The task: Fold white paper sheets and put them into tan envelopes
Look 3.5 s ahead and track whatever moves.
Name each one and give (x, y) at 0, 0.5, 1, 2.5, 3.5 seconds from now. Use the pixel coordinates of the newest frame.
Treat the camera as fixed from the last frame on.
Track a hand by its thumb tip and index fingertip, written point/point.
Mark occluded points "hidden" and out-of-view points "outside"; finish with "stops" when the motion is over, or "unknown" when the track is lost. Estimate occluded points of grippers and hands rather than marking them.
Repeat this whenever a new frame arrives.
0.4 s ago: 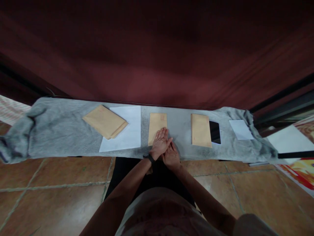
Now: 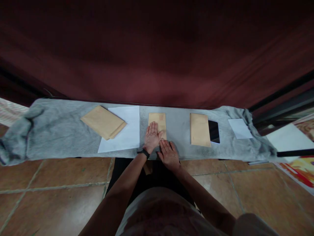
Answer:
left hand: (161, 132)/(156, 124) (164, 149)/(163, 137) (161, 154)/(157, 142) (161, 155)/(159, 143) (156, 155)/(158, 143)
right hand: (159, 153)/(160, 142) (161, 153)/(159, 143) (161, 152)/(160, 142) (160, 138)/(159, 130) (158, 154)/(158, 144)

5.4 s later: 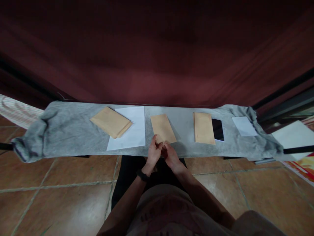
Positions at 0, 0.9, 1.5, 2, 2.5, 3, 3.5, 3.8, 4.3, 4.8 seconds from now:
left hand: (161, 143)/(157, 135) (155, 142)/(154, 135) (164, 152)/(166, 143) (166, 153)/(167, 143) (165, 153)/(167, 143) (165, 153)/(166, 144) (164, 153)/(164, 148) (160, 150)/(163, 146) (167, 146)/(167, 138) (171, 132)/(170, 124)

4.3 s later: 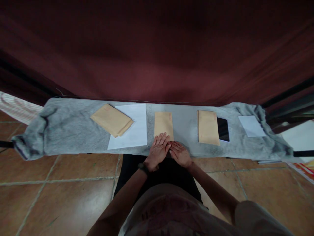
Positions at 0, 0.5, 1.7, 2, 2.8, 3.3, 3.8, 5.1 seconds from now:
left hand: (169, 146)/(170, 137) (173, 131)/(172, 123) (170, 144)/(173, 136) (170, 153)/(172, 143) (166, 157)/(167, 145) stops
right hand: (170, 152)/(166, 146) (170, 151)/(165, 146) (173, 149)/(169, 146) (173, 149)/(169, 142) (168, 150)/(168, 140) (162, 144)/(163, 133) (164, 138)/(164, 130) (168, 153)/(166, 143)

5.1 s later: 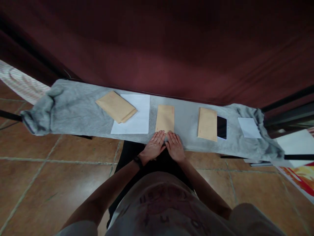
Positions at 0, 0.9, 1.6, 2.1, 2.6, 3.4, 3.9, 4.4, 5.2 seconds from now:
left hand: (165, 145)/(166, 135) (168, 136)/(169, 127) (172, 122)/(170, 114) (172, 120)/(173, 113) (171, 131)/(175, 124) (168, 146)/(171, 135) (163, 147)/(165, 135) (162, 146)/(162, 135) (161, 145)/(162, 135)
right hand: (167, 143)/(166, 134) (171, 144)/(171, 135) (170, 144)/(170, 134) (170, 143)/(170, 134) (171, 143)/(170, 135) (172, 142)/(170, 135) (170, 143)/(170, 134) (169, 140)/(168, 132) (167, 118)/(169, 111)

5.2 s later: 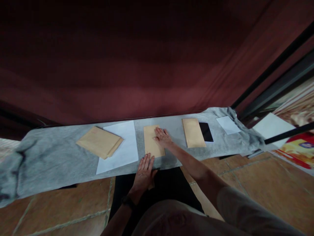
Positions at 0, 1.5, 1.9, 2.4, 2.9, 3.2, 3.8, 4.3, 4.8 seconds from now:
tan envelope: (154, 140) (154, 138) (153, 140) (153, 140) (154, 139) (156, 140) (159, 138) (192, 131) (194, 132)
left hand: (156, 169)/(154, 157) (156, 169)/(154, 157) (157, 167)/(154, 157) (156, 166)/(154, 156) (156, 167)/(155, 156) (157, 168)/(157, 157) (161, 165)/(159, 153) (155, 166)/(154, 155) (137, 163)/(135, 156)
right hand: (155, 138)/(155, 131) (154, 162)/(151, 153) (162, 154)/(163, 146) (163, 150)/(162, 147) (161, 153)/(159, 153) (163, 154)/(162, 155) (168, 152)/(167, 150) (200, 140)/(201, 139) (203, 143)/(206, 142)

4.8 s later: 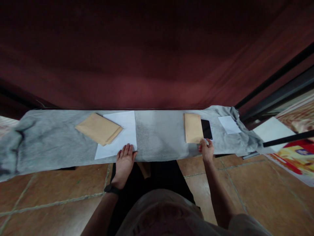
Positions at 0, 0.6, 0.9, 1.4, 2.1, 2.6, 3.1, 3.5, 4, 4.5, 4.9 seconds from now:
white paper sheet: (118, 134) (118, 134) (128, 135) (157, 134) (159, 132) stops
left hand: (135, 153)/(133, 146) (127, 151)/(130, 148) (143, 150)/(145, 147) (167, 156)/(169, 150) (161, 146)/(161, 138) (153, 139)/(149, 131) (158, 126)/(158, 119) (154, 122)/(150, 116) (154, 131)/(152, 123) (155, 151)/(152, 141) (150, 156)/(154, 148)
right hand: (202, 140)/(205, 139) (179, 145)/(178, 141) (170, 144)/(167, 143) (169, 144)/(168, 144) (168, 136)/(168, 131) (163, 138)/(166, 130) (158, 123)/(157, 119) (161, 120)/(163, 115) (163, 131)/(164, 124) (168, 148)/(170, 138) (170, 153)/(172, 142)

